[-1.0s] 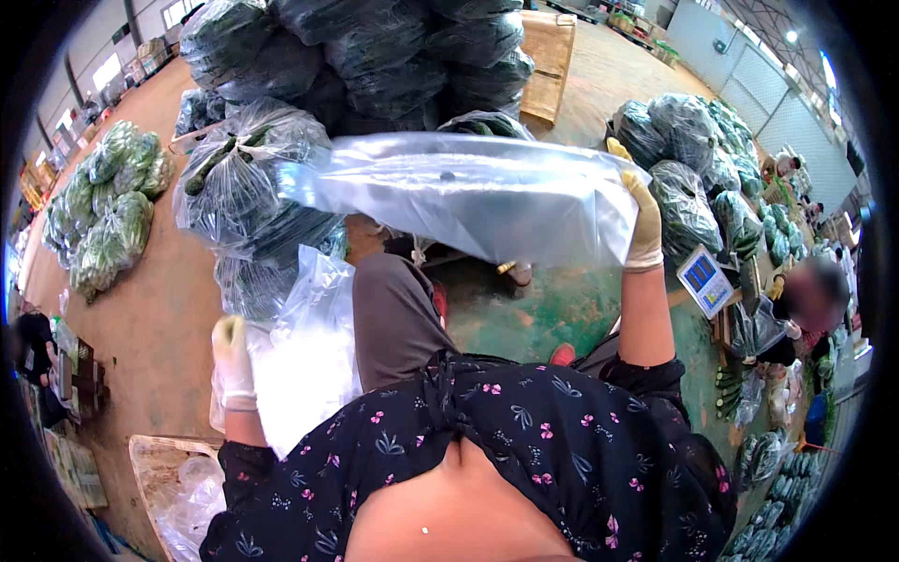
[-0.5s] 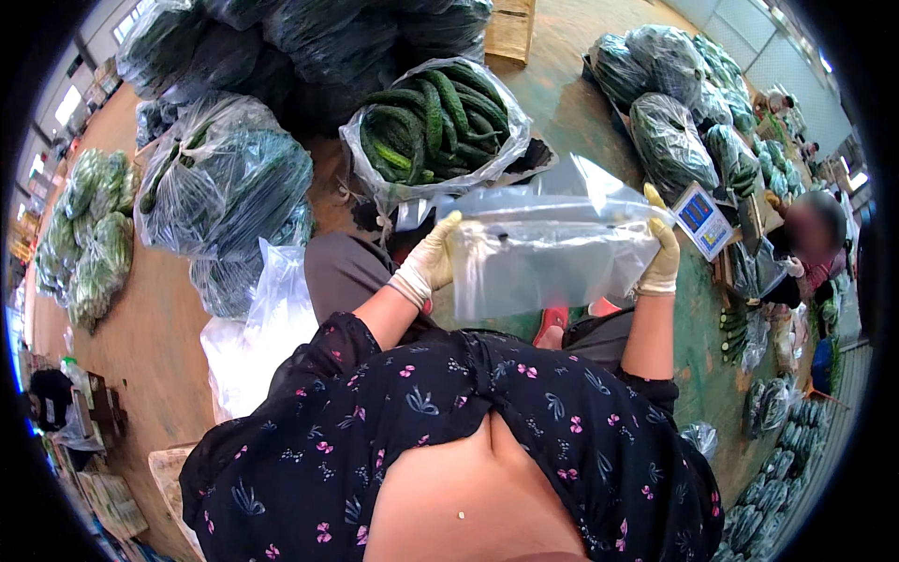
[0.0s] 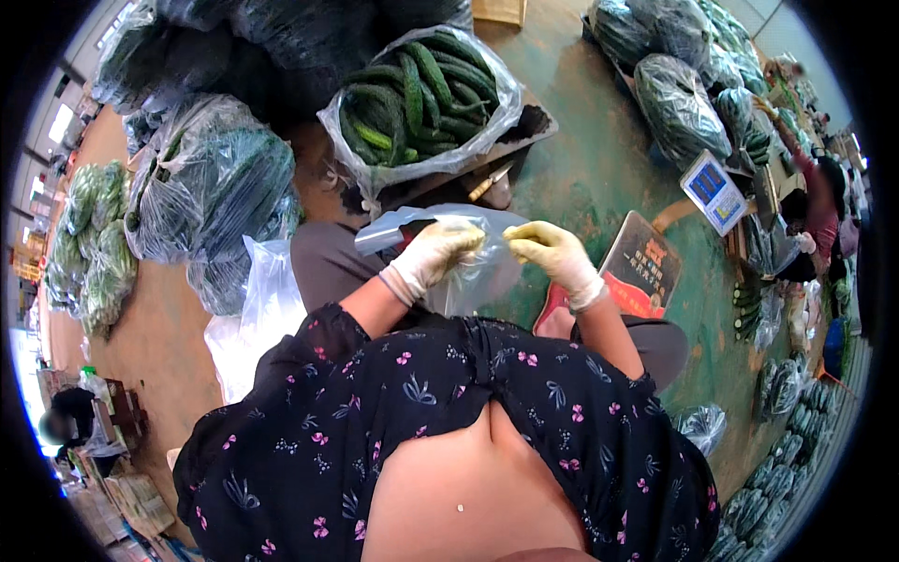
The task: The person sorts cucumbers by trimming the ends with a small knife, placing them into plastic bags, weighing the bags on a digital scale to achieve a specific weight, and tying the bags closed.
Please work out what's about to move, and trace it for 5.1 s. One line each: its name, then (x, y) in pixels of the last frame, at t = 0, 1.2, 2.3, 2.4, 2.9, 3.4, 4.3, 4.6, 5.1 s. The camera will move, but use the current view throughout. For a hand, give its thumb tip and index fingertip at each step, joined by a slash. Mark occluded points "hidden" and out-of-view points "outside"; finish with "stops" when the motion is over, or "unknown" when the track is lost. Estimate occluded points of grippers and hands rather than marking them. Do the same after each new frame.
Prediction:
clear plastic bag: (457, 256) (573, 153) (506, 257) (488, 240) (478, 232) (492, 236) (484, 206) (486, 235) (499, 233)
dark green cucumber: (430, 73) (430, 73) (430, 73) (429, 56) (420, 63) (430, 62) (480, 205) (479, 227) hidden
long dark green cucumber: (379, 74) (379, 74) (379, 74) (379, 74) (379, 74) (379, 74) (379, 74) (379, 74) (411, 76)
left hand: (476, 231)/(481, 231) (432, 147)/(432, 127) (518, 223)/(522, 239) (518, 231)/(518, 251) (508, 232)/(511, 252) (511, 237)/(513, 251) (415, 139)/(457, 135) (400, 168)/(430, 172) (471, 186)/(485, 185)
right hand: (517, 245)/(516, 231) (692, 183)/(712, 148) (436, 103)/(454, 90) (413, 98)/(442, 76) (434, 88)/(449, 69) (445, 93)/(460, 69) (482, 246)/(474, 216) (555, 275)/(563, 250) (431, 111)/(442, 82)

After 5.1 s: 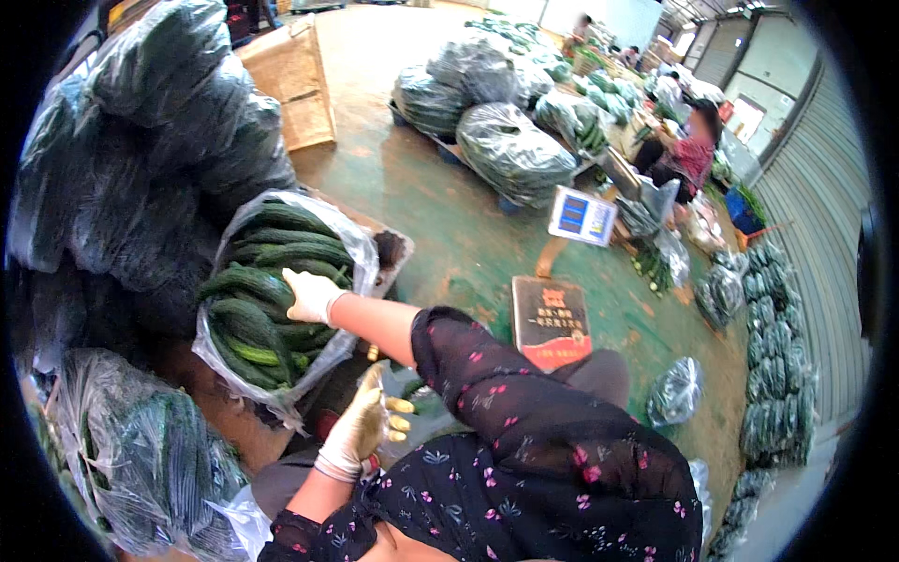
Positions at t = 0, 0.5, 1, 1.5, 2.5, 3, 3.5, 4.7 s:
clear plastic bag: (421, 407) (401, 406) (416, 386) (395, 405) (389, 422) (395, 405) (396, 402) (404, 414)
long dark green cucumber: (256, 284) (244, 233) (470, 347) (435, 390) hidden hidden hidden hidden
curved dark green cucumber: (257, 322) (257, 322) (257, 322) (257, 322) (433, 390) hidden hidden hidden
green cucumber: hidden hidden (273, 291) (273, 291) (273, 291) (266, 286) (281, 276) (412, 428)
left hand: (375, 388)/(381, 366) (371, 393)/(371, 371) (355, 389)/(387, 389) (387, 396)/(391, 372) (332, 387)/(362, 373) (369, 387)/(367, 364) (362, 391)/(365, 369) (378, 395)/(381, 366)
right hand: (292, 311)/(286, 272) (281, 274)/(284, 269) (428, 406)/(408, 390) (401, 360)/(397, 362) (450, 428)/(443, 416) (332, 307)/(295, 277) (322, 297)/(305, 261) (481, 363)/(466, 359)

